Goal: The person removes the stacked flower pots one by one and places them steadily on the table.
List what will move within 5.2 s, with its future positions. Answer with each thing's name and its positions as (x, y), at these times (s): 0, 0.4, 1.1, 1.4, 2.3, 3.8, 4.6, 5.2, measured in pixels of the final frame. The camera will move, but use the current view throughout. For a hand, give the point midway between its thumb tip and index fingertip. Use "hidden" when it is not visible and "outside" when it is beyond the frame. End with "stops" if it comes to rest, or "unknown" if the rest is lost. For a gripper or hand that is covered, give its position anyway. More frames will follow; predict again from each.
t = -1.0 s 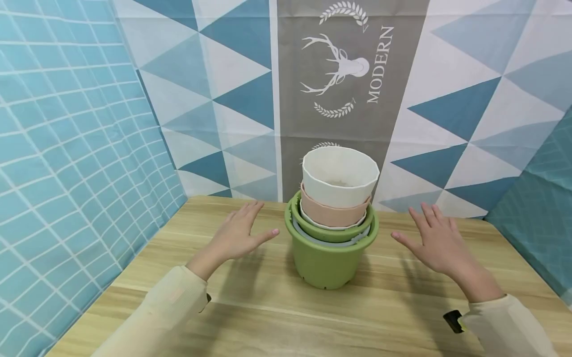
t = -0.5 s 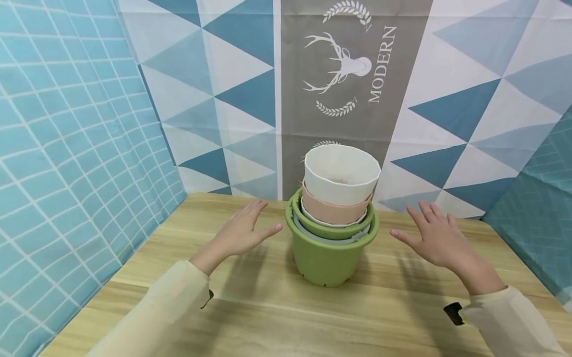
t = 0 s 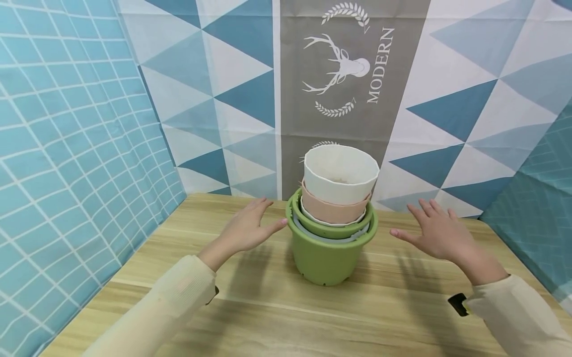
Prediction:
left hand: (274, 210) (275, 209) (282, 207) (282, 205) (286, 210) stops
right hand: (397, 221) (399, 223) (398, 210) (397, 204) (391, 183) (376, 163) (368, 164) (363, 163)

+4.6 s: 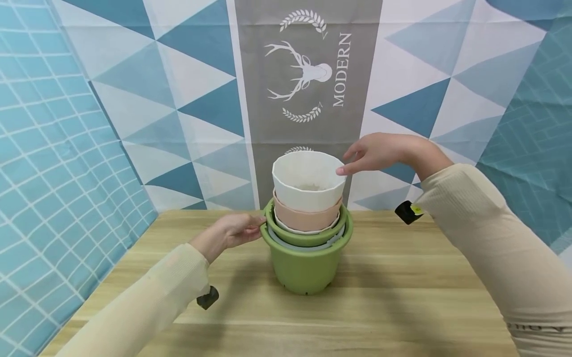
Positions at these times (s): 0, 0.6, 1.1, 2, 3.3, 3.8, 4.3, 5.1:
white faceted flower pot: (309, 183) (310, 183) (310, 183) (309, 183) (311, 183) (311, 183) (315, 179) (320, 174)
right hand: (336, 168) (331, 167) (330, 171) (334, 179) (332, 182) (334, 181) (336, 176) (339, 172)

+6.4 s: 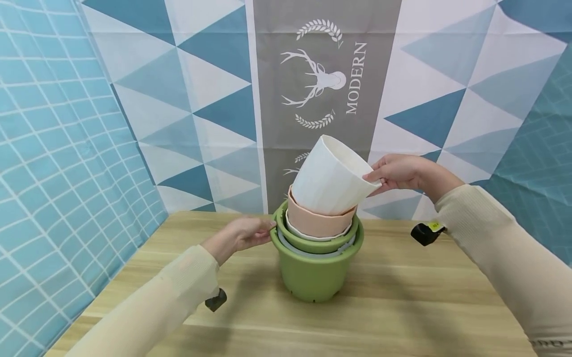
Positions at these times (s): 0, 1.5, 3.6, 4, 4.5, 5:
white faceted flower pot: (333, 178) (344, 171) (359, 167) stops
right hand: (355, 184) (361, 183) (369, 182) stops

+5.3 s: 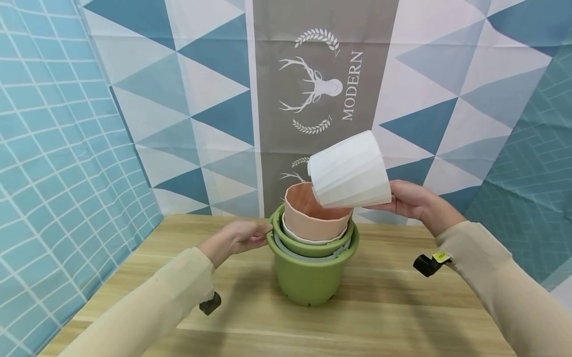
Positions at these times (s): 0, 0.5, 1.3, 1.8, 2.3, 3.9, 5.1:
white faceted flower pot: (350, 172) (352, 172) (357, 172) (364, 173) (372, 174) hidden hidden

